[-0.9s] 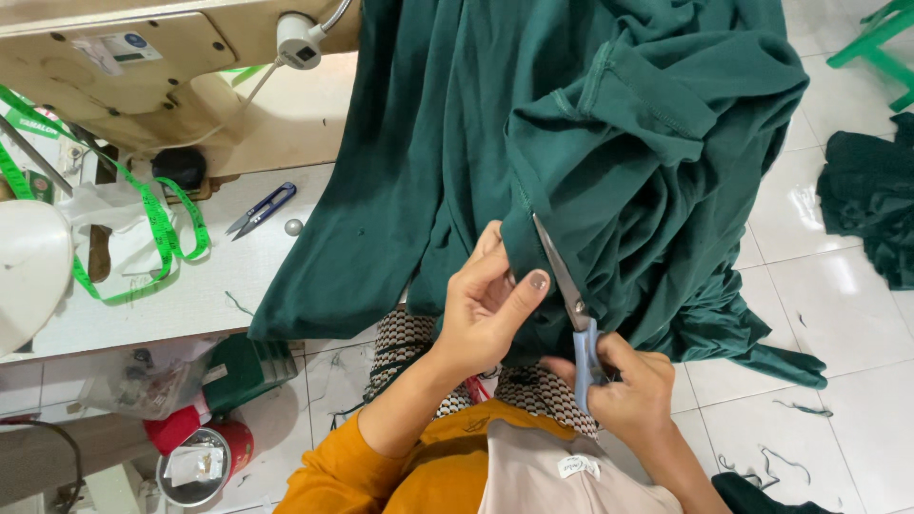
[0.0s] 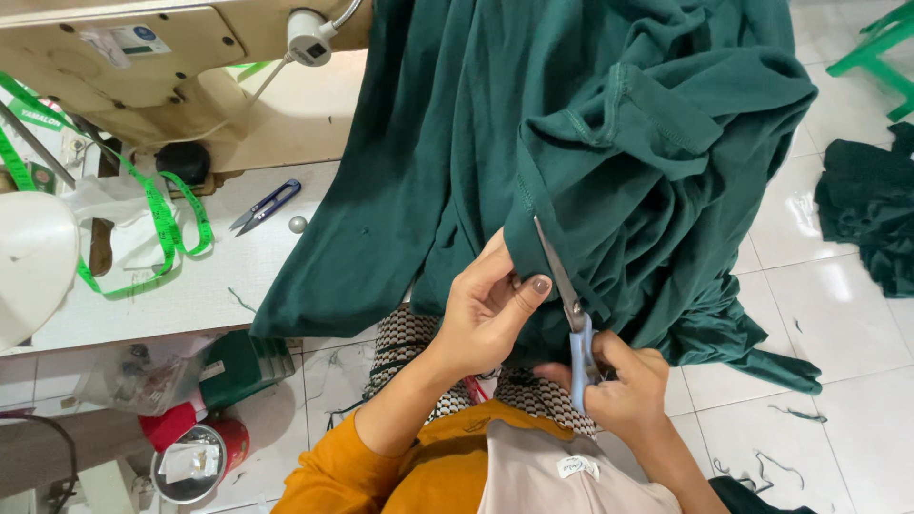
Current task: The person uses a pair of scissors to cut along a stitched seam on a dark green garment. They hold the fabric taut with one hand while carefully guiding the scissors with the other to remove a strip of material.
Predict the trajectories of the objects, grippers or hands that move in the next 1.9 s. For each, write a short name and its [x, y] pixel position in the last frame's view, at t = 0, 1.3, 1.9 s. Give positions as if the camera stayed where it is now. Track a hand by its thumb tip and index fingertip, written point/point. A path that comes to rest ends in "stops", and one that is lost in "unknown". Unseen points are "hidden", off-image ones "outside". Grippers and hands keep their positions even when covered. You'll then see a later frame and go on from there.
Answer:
blue-handled scissors: [574, 313] [581, 332] [586, 328]
left hand: [547, 285]/[551, 290] [560, 280]/[567, 283] [573, 297]/[584, 287]
right hand: [539, 379]/[599, 380] [534, 411]/[599, 391] [545, 387]/[597, 390]

